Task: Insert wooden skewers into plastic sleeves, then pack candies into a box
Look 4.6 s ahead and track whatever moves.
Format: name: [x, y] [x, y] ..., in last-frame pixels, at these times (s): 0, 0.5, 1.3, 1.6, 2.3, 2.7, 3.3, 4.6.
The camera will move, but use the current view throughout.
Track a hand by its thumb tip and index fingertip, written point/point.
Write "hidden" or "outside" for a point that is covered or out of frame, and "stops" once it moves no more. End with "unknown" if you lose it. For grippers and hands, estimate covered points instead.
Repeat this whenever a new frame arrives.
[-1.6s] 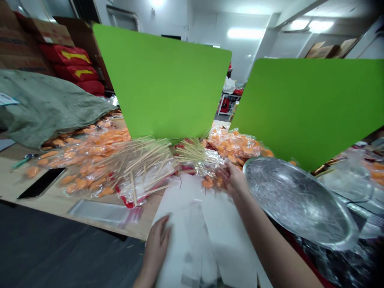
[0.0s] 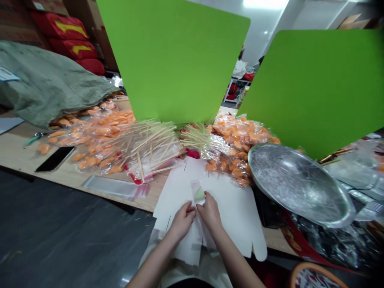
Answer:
small bunch of loose clear plastic sleeves: [201, 213] [204, 215] [177, 209] [165, 212] [167, 210] [129, 210] [101, 194] [100, 194]
left hand: [193, 211]/[193, 202] [187, 213]/[187, 202] [193, 214]/[188, 199] [135, 193]/[138, 193] [125, 187]/[127, 190] [125, 188]/[127, 190] [124, 184]/[123, 189] [127, 205]/[134, 193]
right hand: [201, 205]/[205, 192] [197, 192]/[197, 181] [186, 196]/[184, 195] [183, 199]/[183, 201] [183, 202]/[185, 205] [153, 205]/[150, 212] [110, 207]/[104, 203] [132, 201]/[129, 208]

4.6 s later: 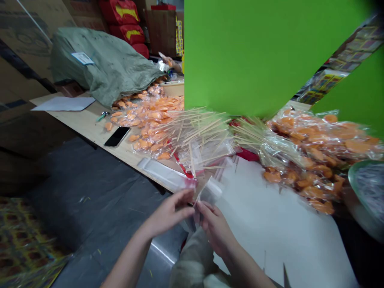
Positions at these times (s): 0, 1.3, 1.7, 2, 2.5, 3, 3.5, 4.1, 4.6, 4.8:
small bunch of loose clear plastic sleeves: [200, 206] [164, 175] [169, 179] [170, 179] hidden hidden hidden hidden hidden hidden
stack of long clear plastic sleeves: [165, 174] [165, 174] [165, 174] [165, 174] [169, 176] [165, 178] [160, 179] [190, 221] [252, 212] [261, 225]
left hand: [191, 205]/[194, 190] [157, 171]/[163, 166] [158, 177]/[163, 166] [161, 189]/[173, 167] [168, 188]/[173, 167] [158, 180]/[160, 180] [159, 177]/[164, 176] [190, 214]/[186, 205] [236, 207]/[225, 189] [267, 241]/[271, 217]
right hand: [198, 202]/[193, 209] [177, 185]/[172, 180] [185, 204]/[182, 197] [186, 195]/[184, 191] [196, 188]/[195, 185] [188, 187]/[189, 182] [164, 183]/[173, 178] [204, 232]/[203, 225] [295, 238]/[278, 229] [292, 237]/[278, 231]

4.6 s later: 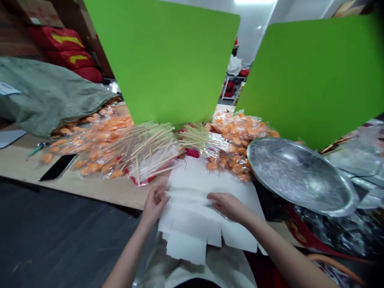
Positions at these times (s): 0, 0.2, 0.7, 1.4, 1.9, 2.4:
stack of long clear plastic sleeves: [189, 197] [202, 204] [205, 205] [209, 197] [223, 236] [157, 256]
left hand: [170, 196]/[164, 185] [198, 215]/[201, 195] [200, 203]/[204, 199] [202, 199]/[206, 199] [209, 236]/[210, 236] [154, 229]/[151, 219]
right hand: [216, 205]/[208, 203] [217, 205]/[210, 205] [224, 208]/[232, 188] [218, 197]/[216, 195] [214, 211]/[209, 205] [163, 259]/[162, 264]

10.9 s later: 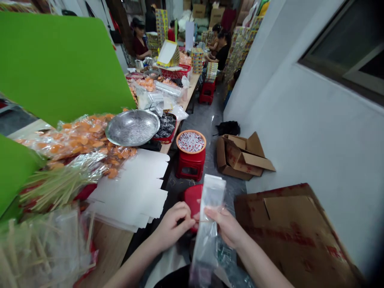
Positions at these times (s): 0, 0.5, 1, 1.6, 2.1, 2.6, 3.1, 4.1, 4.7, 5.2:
stack of long clear plastic sleeves: [207, 230] [200, 226] [197, 229] [194, 228] [186, 237] [157, 245] [107, 262] [92, 238] [152, 165] [150, 165]
yellow rubber band: [203, 222] [200, 220] [199, 218] [188, 214] hidden hidden hidden hidden [146, 165] [142, 165]
left hand: [194, 223]/[186, 233] [206, 223]/[205, 208] [206, 221]/[205, 210] [185, 207]/[189, 200] [172, 221]/[173, 213] [143, 233]/[144, 221] [90, 246]/[102, 230] [76, 224]/[88, 215] [138, 158]/[136, 161] [134, 159]/[135, 159]
right hand: [207, 207]/[198, 203] [199, 202]/[196, 200] [207, 196]/[215, 207] [190, 211]/[189, 199] [179, 226]/[175, 223] [150, 229]/[154, 233] [106, 246]/[115, 240] [92, 228]/[105, 228] [149, 158]/[153, 162] [147, 159]/[146, 161]

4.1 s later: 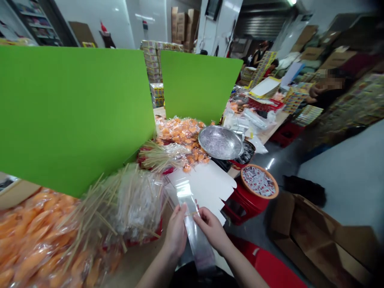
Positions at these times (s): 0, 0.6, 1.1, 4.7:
stack of long clear plastic sleeves: [192, 222] [239, 187] [241, 188] [247, 140]
left hand: [189, 203]/[191, 200] [228, 172]/[220, 172] [226, 172]/[223, 171] unknown
right hand: [194, 214]/[197, 220] [238, 178]/[238, 184] [241, 179]/[240, 181] [258, 141]/[247, 139]

